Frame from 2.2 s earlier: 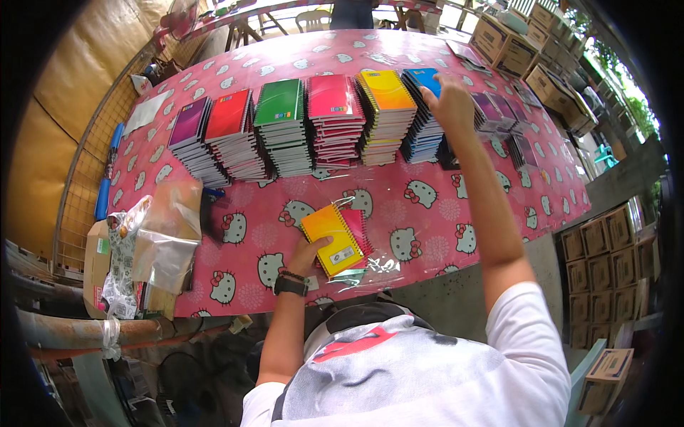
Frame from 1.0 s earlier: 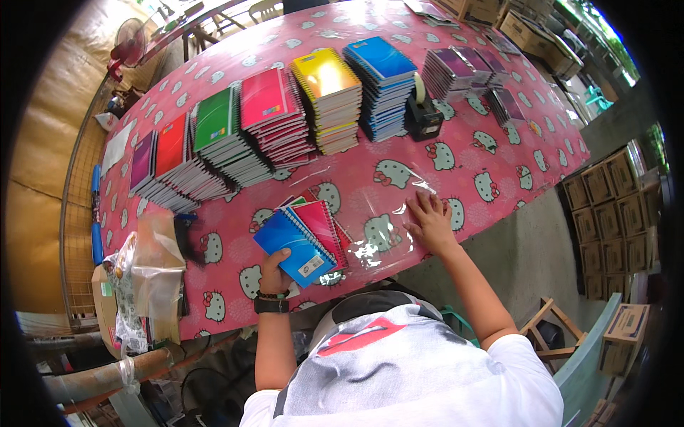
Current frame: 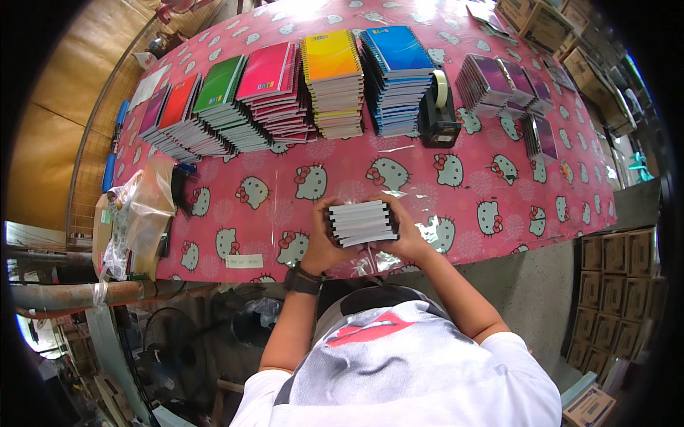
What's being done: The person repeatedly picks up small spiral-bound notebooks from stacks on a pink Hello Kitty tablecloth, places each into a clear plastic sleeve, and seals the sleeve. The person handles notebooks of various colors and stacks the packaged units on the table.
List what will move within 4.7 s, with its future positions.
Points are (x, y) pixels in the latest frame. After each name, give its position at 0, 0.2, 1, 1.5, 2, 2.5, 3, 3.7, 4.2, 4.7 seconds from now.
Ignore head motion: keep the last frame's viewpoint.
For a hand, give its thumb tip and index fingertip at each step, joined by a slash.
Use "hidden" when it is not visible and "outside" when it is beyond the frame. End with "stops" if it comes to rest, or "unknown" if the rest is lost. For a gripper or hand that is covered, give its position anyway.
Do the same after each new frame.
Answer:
bundle of assorted spiral notebooks: (361, 223) (363, 228) (364, 238) (358, 229) (360, 209) (354, 210) (362, 212) (357, 209) (361, 208) (355, 211)
clear plastic wrapping sheet: (378, 230) (378, 230) (378, 230) (378, 230) (378, 217) (357, 216) (359, 218) (356, 212) (361, 215) (350, 216)
left hand: (359, 250)/(335, 202) (361, 254)/(342, 211) (362, 257)/(348, 218) (358, 252)/(342, 211) (358, 203)/(347, 197) (349, 200)/(337, 187) (365, 212)/(335, 186) (357, 207)/(331, 180) (335, 200)/(336, 188) (339, 201)/(334, 186)
right hand: (370, 248)/(370, 199) (368, 251)/(371, 202) (365, 261)/(374, 209) (359, 255)/(369, 211) (423, 202)/(431, 195) (375, 233)/(371, 221) (371, 164)/(377, 147) (380, 142)/(385, 143) (367, 213)/(386, 189) (356, 216)/(369, 183)

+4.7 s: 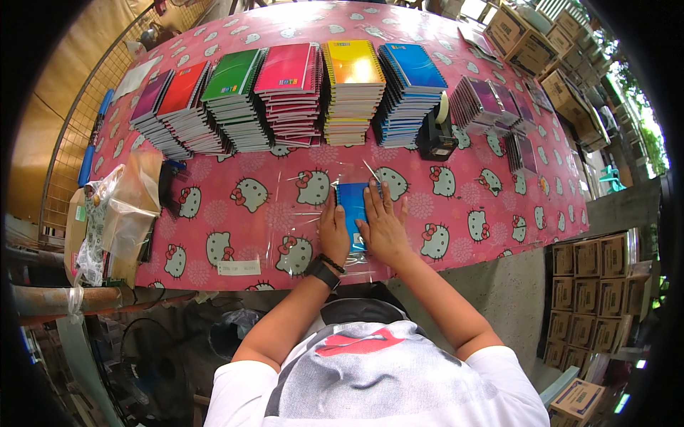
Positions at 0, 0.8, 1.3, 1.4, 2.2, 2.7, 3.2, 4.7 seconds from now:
clear plastic wrapping sheet: (347, 222) (333, 223) (352, 223) (357, 223) (362, 223) (359, 222) (367, 224) (362, 228)
left hand: (340, 207)/(333, 192) (304, 219)/(295, 206) (348, 242)/(351, 222) (363, 238)/(366, 222) (352, 230)/(342, 194) (360, 232)/(362, 196) (360, 230)/(364, 195) (340, 240)/(333, 207)
right hand: (357, 221)/(370, 190) (358, 223)/(367, 191) (355, 209)/(361, 209) (349, 210)/(360, 210) (367, 249)/(369, 191) (354, 245)/(367, 181) (456, 131)/(473, 128) (384, 246)/(388, 220)

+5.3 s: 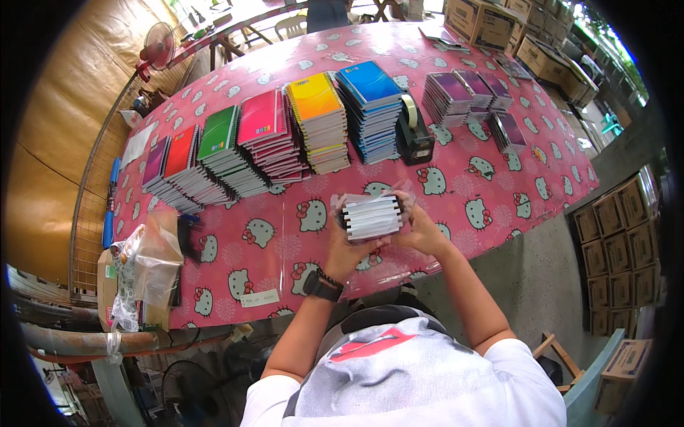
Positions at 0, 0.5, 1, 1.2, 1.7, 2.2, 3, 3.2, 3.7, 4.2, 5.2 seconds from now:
left hand: (384, 245)/(347, 199) (376, 233)/(369, 237) (347, 255)/(367, 221) (347, 259)/(362, 221) (353, 255)/(374, 220) (372, 252)/(384, 217) (369, 263)/(387, 220) (374, 262)/(388, 219) (385, 239)/(384, 218) (376, 240)/(371, 203) (403, 245)/(381, 212)
right hand: (385, 244)/(385, 192) (401, 244)/(390, 220) (406, 255)/(377, 235) (408, 257)/(376, 237) (386, 186)/(379, 195) (425, 127)/(428, 130) (372, 192)/(382, 193) (383, 213)/(400, 194) (385, 218)/(386, 211) (391, 225)/(387, 210) (425, 128)/(423, 129)

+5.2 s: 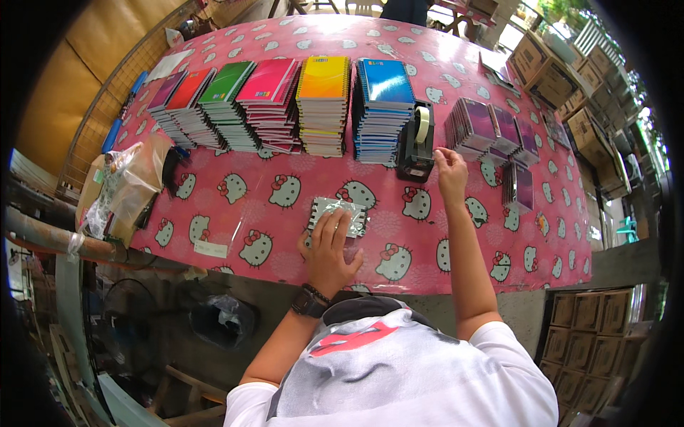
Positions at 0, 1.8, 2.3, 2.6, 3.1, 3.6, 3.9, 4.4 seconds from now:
bundle of assorted spiral notebooks: (338, 220) (377, 218) stops
clear plastic wrapping sheet: (338, 218) (377, 218) stops
left hand: (358, 254)/(347, 214) (366, 244)/(334, 184) (381, 261)/(351, 192) (351, 250)/(335, 198) (334, 251)/(364, 223) (341, 249)/(367, 216) (335, 254)/(361, 218) (345, 253)/(386, 226)
right hand: (432, 150)/(432, 150) (378, 247)/(382, 208) (383, 260)/(396, 199) (403, 248)/(415, 201) (411, 259)/(383, 237) (417, 254)/(395, 222) (415, 264)/(385, 240) (404, 264)/(380, 240)

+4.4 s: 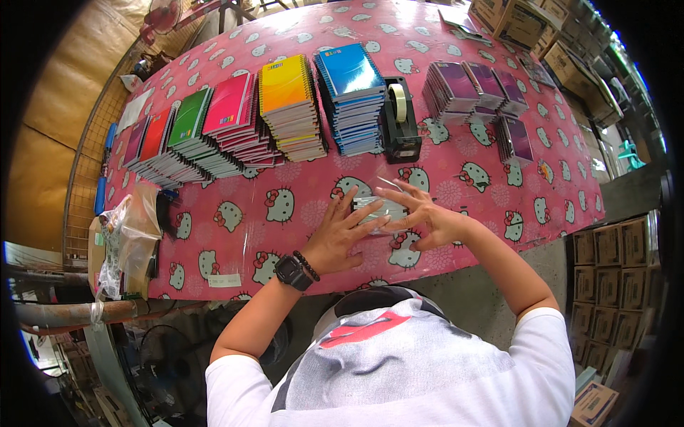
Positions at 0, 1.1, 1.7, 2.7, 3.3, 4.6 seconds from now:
left hand: (354, 253)/(387, 218) (361, 258)/(387, 219) (354, 246)/(367, 197) (363, 204)/(365, 186) (370, 222)/(370, 189) (406, 243)/(402, 210)
right hand: (415, 250)/(384, 233) (394, 190)/(397, 194) (400, 211)/(422, 195) (376, 188)/(375, 177) (394, 226)/(386, 200) (407, 126)/(406, 132)

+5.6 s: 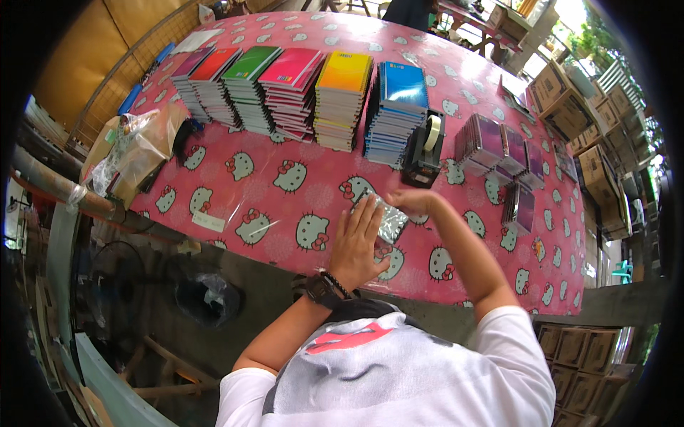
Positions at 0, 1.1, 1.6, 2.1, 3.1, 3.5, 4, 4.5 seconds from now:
bundle of assorted spiral notebooks: (381, 220) (498, 190) (498, 199) stops
clear plastic wrapping sheet: (381, 220) (498, 190) (498, 199) stops
purple spiral notebook: (191, 62) (191, 62) (191, 62) (191, 62) (177, 67) (179, 167) (212, 180) (264, 207)
red spiral notebook: (215, 63) (215, 63) (215, 63) (215, 63) (215, 63) (216, 62) (213, 154) (265, 197)
right hand: (379, 192)/(378, 213) (480, 199)/(507, 193) (420, 198)/(425, 185) (291, 231)/(278, 202) (174, 100)/(173, 96) (208, 82)/(214, 71) (227, 155)/(236, 142) (269, 86)/(270, 79)

